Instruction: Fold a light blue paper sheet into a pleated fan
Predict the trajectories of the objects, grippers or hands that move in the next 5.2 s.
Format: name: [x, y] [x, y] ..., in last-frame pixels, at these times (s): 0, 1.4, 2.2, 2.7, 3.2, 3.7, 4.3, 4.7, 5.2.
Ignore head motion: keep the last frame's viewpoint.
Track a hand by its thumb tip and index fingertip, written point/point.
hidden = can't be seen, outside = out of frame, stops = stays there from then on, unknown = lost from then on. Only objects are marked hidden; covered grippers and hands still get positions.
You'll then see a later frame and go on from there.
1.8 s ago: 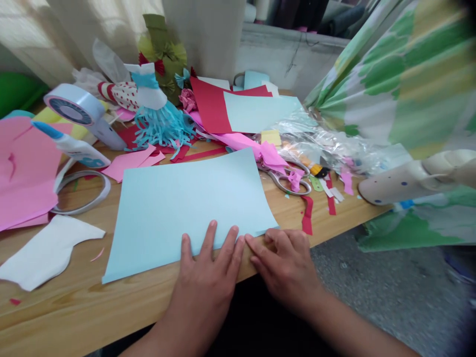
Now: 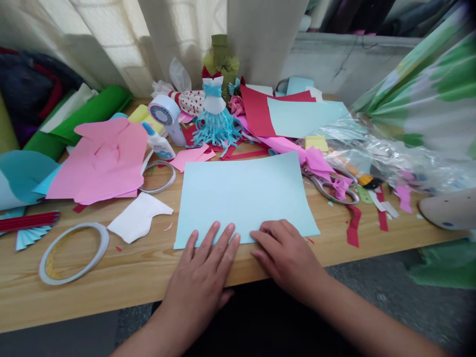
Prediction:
light blue paper sheet: [243, 200] [242, 200] [243, 203] [242, 204] [247, 204] [245, 206] [243, 205] [250, 207] [243, 213]
left hand: [234, 291]/[241, 239] [214, 278]/[231, 241] [217, 290]/[225, 250] [217, 287]/[220, 249] [246, 276]/[257, 245] [235, 273]/[249, 249] [204, 283]/[228, 253] [161, 300]/[185, 258] [163, 301]/[170, 270]
right hand: [258, 248]/[253, 237] [275, 277]/[271, 235] [290, 244]/[294, 242] [296, 244]/[302, 244] [295, 241]/[302, 249] [292, 256]/[281, 242] [304, 269]/[302, 237] [318, 266]/[319, 237] [290, 277]/[281, 253]

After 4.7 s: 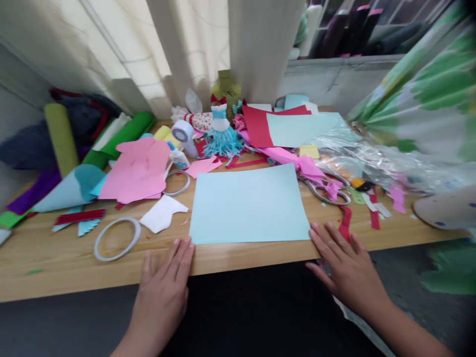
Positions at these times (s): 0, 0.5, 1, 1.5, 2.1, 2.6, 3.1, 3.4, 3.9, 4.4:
light blue paper sheet: [248, 205] [242, 210] [244, 227] [257, 137] [237, 206] [231, 207] [230, 203] stops
left hand: [177, 278]/[196, 244] [179, 277]/[184, 254] [217, 272]/[225, 269] [243, 256]/[239, 236] [216, 242]/[222, 241] [217, 247]/[220, 253] [229, 235]/[230, 241] [222, 233]/[247, 229] [229, 236]/[251, 230] [229, 239]/[249, 234]
right hand: [309, 258]/[307, 231] [282, 265]/[273, 243] [280, 270]/[271, 258] [282, 190]/[285, 190] [275, 249]/[271, 243] [275, 236]/[269, 239] [268, 223]/[270, 229] [274, 222]/[262, 225] [272, 226]/[255, 229] [271, 230]/[256, 233]

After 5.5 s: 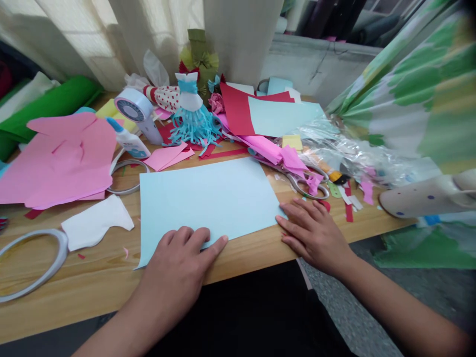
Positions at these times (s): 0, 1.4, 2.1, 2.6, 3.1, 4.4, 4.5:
left hand: [198, 255]/[226, 240] [149, 286]/[167, 262] [150, 288]/[166, 264] [171, 292]/[177, 265] [208, 293]/[205, 252] [205, 284]/[201, 244] [186, 288]/[196, 251]
right hand: [284, 236]/[277, 219] [234, 280]/[229, 236] [210, 292]/[197, 250] [208, 298]/[192, 258] [210, 293]/[199, 245] [223, 304]/[218, 245] [221, 301]/[217, 244]

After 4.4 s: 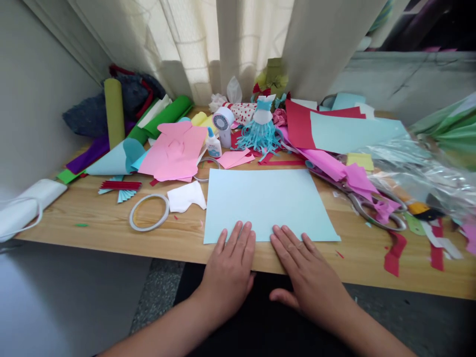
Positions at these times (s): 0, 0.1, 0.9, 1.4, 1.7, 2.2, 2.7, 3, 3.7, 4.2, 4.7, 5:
light blue paper sheet: [265, 204] [265, 205] [265, 205] [260, 204] [261, 204] [258, 227] [295, 159] [287, 189] [274, 198] [262, 198] [258, 194] [260, 189]
left hand: [254, 269]/[256, 234] [240, 265]/[251, 239] [204, 268]/[220, 241] [238, 262]/[256, 238] [238, 262]/[257, 240] [235, 264]/[246, 266] [298, 250]/[307, 225] [257, 225]/[262, 228] [238, 221]/[244, 226] [216, 226]/[234, 220] [255, 227]/[261, 228] [253, 219]/[274, 218]
right hand: [269, 292]/[271, 239] [267, 289]/[270, 238] [266, 288]/[270, 237] [295, 277]/[296, 234] [327, 278]/[336, 229] [281, 271]/[278, 271] [309, 205]/[307, 200] [274, 226]/[270, 233] [307, 229]/[299, 234] [301, 231]/[293, 230] [294, 222]/[287, 226] [299, 219]/[280, 219]

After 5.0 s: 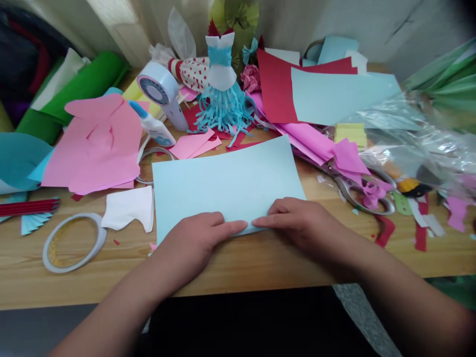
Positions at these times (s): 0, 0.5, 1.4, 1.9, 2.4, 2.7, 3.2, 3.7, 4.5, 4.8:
left hand: [219, 232]/[247, 224] [229, 235]/[235, 243] [244, 234]/[221, 246] [245, 237]/[224, 248] [235, 245]/[248, 235] [242, 243]/[235, 240] [240, 244]/[242, 236] [231, 239]/[236, 242] [202, 248]/[229, 243] [189, 246]/[215, 249]
right hand: [277, 222]/[254, 226] [274, 224]/[256, 230] [268, 232]/[256, 227] [271, 232]/[253, 229] [279, 242]/[263, 228] [305, 232]/[291, 222] [295, 234]/[282, 219] [267, 247]/[256, 228] stops

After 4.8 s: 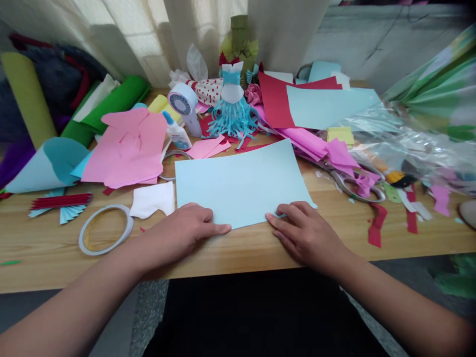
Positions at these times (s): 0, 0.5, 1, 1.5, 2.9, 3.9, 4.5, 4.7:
light blue paper sheet: [242, 186] [242, 189] [241, 191] [239, 188] [236, 187] [235, 192] [301, 140] [241, 184]
left hand: [208, 229]/[230, 233] [185, 239]/[207, 240] [167, 247]/[181, 247] [256, 258]/[262, 217] [253, 255]/[258, 220] [227, 263]/[229, 262] [226, 202]/[242, 158] [195, 210]/[232, 176]
right hand: [278, 230]/[267, 217] [278, 231]/[266, 217] [277, 231]/[266, 218] [298, 207]/[291, 206] [314, 201]/[323, 206] [283, 217]/[276, 223] [267, 256]/[252, 241] [320, 267]/[333, 282]

